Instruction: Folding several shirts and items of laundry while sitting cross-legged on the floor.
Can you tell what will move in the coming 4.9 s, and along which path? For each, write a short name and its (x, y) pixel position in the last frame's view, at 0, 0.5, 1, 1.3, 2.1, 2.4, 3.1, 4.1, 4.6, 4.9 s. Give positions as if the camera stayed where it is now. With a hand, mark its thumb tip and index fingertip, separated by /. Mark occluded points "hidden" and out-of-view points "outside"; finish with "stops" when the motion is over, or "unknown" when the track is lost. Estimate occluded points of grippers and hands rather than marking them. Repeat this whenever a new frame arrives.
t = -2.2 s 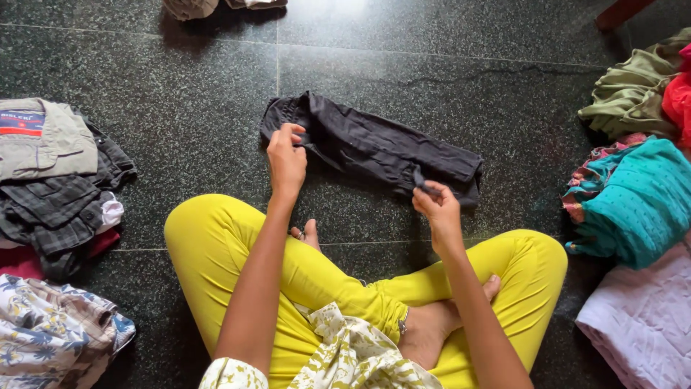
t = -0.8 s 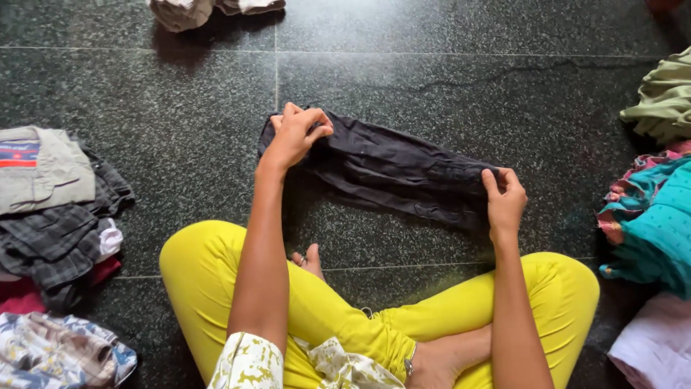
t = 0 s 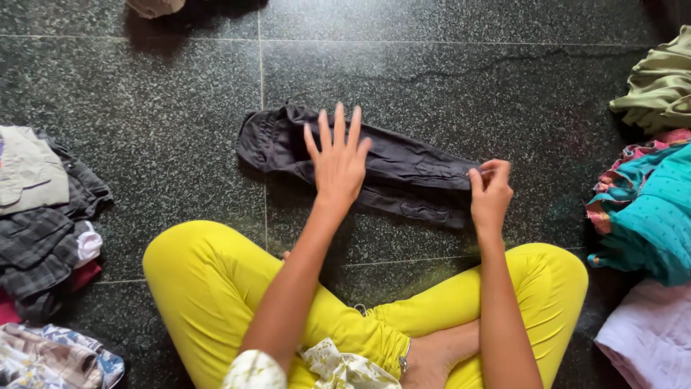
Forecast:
dark charcoal shirt: (369, 168) (377, 156) (362, 162) (347, 165) (385, 212) (386, 189) (383, 170) (389, 176) (391, 150) (385, 146)
left hand: (357, 136)/(347, 110) (372, 156)/(356, 121) (443, 255)/(444, 188) (412, 226)/(432, 198) (397, 196)/(398, 192) (389, 97)/(389, 92) (366, 219)/(377, 191) (378, 266)/(390, 257) (379, 173)/(379, 153) (365, 168)/(342, 145)
right hand: (472, 167)/(484, 165) (468, 178)/(501, 171) (462, 194)/(468, 197) (466, 206)/(462, 208) (413, 175)/(414, 161) (357, 216)/(377, 178) (373, 171)/(383, 143) (408, 200)/(378, 204) (441, 181)/(405, 174) (406, 188)/(412, 174)

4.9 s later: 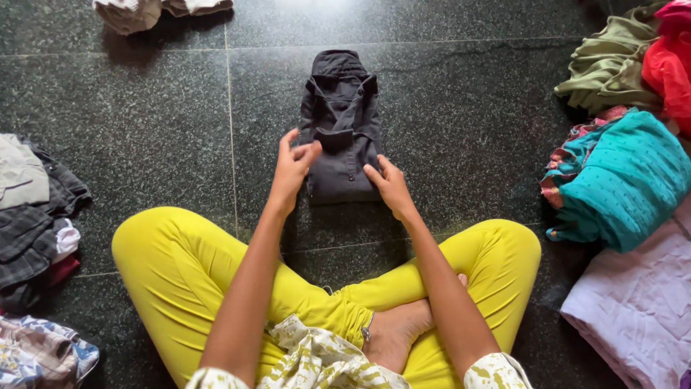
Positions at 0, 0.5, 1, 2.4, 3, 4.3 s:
dark charcoal shirt: (341, 130) (342, 126) (343, 133) (349, 147) (353, 147) (333, 162)
left hand: (320, 147)/(302, 131) (331, 170)/(329, 143) (373, 223)/(371, 174) (347, 130)/(352, 108) (378, 191)/(373, 141) (341, 173)/(328, 138)
right hand: (365, 168)/(372, 157) (377, 159)/(385, 155) (376, 159)/(378, 149) (382, 143)/(362, 146) (400, 136)/(392, 139) (370, 149)/(375, 137)

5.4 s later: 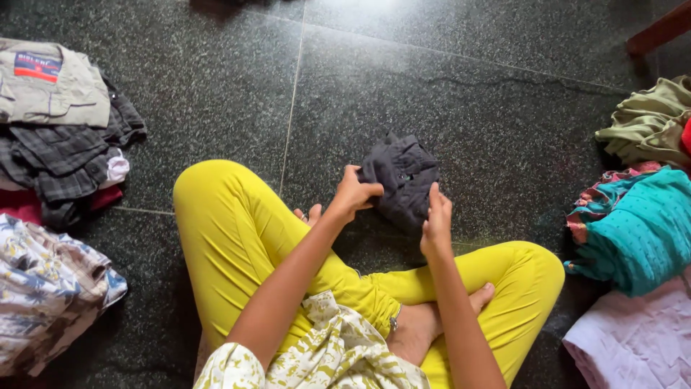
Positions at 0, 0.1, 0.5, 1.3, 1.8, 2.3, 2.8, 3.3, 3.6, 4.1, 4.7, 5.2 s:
dark charcoal shirt: (402, 182) (399, 182) (402, 165) outside outside outside outside outside stops
beige button-up shirt: (49, 84) (49, 84) (49, 84) (49, 84) (49, 84) (49, 84) (49, 84) (49, 84) (61, 83) (195, 58) (355, 168) (348, 172)
left hand: (376, 184)/(357, 169) (381, 197)/(364, 178) (385, 159)/(381, 155) outside outside outside outside outside (25, 90)/outside (141, 47)/(107, 18) (380, 204)/(380, 164) (319, 157)/(315, 149)
right hand: (432, 187)/(430, 192) (425, 188)/(430, 188) (430, 182)/(423, 156) outside outside (46, 189)/(51, 188) (90, 167)/(92, 170) (120, 161)/(125, 158) (150, 156)/(156, 151) (283, 136)/(283, 132) (404, 187)/(404, 177) (394, 190)/(404, 177)

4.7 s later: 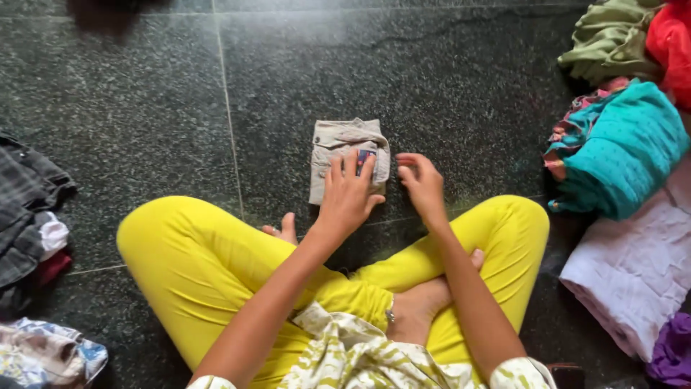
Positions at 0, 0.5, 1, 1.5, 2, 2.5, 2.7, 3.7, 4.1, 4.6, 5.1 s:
beige button-up shirt: (348, 160) (349, 164) (319, 171) (384, 120) (382, 140) (379, 144) (378, 151) (380, 177) (380, 182) (461, 217) (413, 95)
left hand: (380, 198)/(371, 156) (305, 162)/(299, 154) (315, 184)/(309, 159) (315, 166)/(309, 140) (319, 167)/(316, 151) (357, 182)/(334, 159) (357, 179)/(341, 164) (350, 181)/(352, 161) (358, 197)/(353, 164) (345, 174)/(347, 163) (346, 10)/outside
right hand: (403, 170)/(401, 159) (393, 177)/(401, 160) (376, 186)/(394, 159) (420, 128)/(433, 109) (394, 205)/(392, 191) (389, 183)/(404, 159) (394, 181)/(405, 159) (422, 180)/(427, 151) (429, 208)/(437, 155) (521, 197)/(564, 182) (496, 17)/outside

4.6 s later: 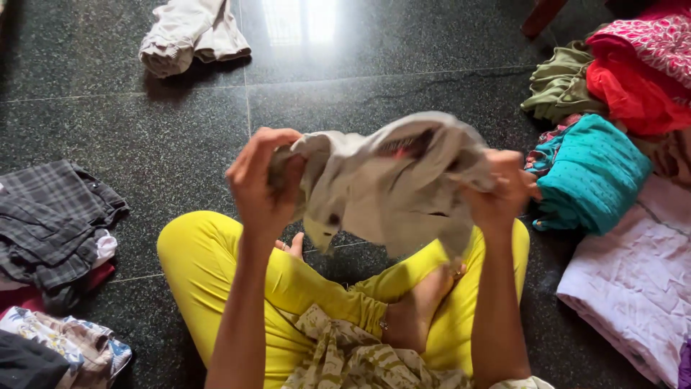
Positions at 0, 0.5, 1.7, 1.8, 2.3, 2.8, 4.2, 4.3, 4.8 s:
beige button-up shirt: (387, 184) (363, 114) (338, 134) (338, 134) (348, 131) (360, 121) (353, 138) (351, 145) (348, 143)
left hand: (300, 153)/(297, 141) (311, 60)/(298, 32) (331, 193)/(337, 182) (342, 186)/(341, 179) (358, 102)/(344, 91) (339, 85)/(338, 75) (368, 144)/(375, 118) (381, 131)/(380, 110) (395, 140)/(390, 113)
right hand: (447, 183)/(477, 169) (418, 60)/(440, 42) (407, 192)/(397, 177) (404, 200)/(392, 178) (402, 198)/(405, 182) (398, 196)/(402, 185) (436, 165)/(441, 145) (440, 172)/(446, 153) (488, 132)/(496, 135)

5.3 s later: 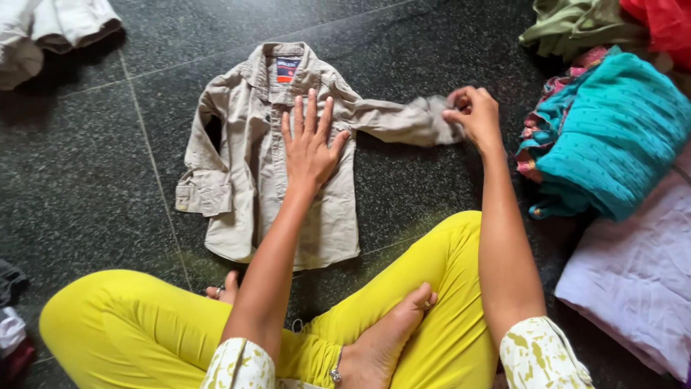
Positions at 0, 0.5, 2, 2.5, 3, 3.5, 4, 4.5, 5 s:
beige button-up shirt: (286, 160) (290, 162) (294, 164) (294, 161) (297, 161) (303, 162) (302, 162) (294, 159) (290, 164)
left hand: (346, 131)/(328, 96) (350, 132)/(326, 97) (352, 133)/(324, 96) (352, 134)/(331, 96) (355, 134)/(331, 97) (350, 131)/(327, 98) (350, 130)/(327, 97) (341, 125)/(323, 97) (347, 120)/(331, 82)
right hand: (448, 108)/(460, 92) (473, 132)/(477, 131) (485, 103)/(483, 92) (487, 89)/(488, 80) (472, 128)/(492, 84) (468, 131)/(481, 85) (485, 112)/(485, 107) (465, 113)/(457, 110) (422, 103)/(441, 78)

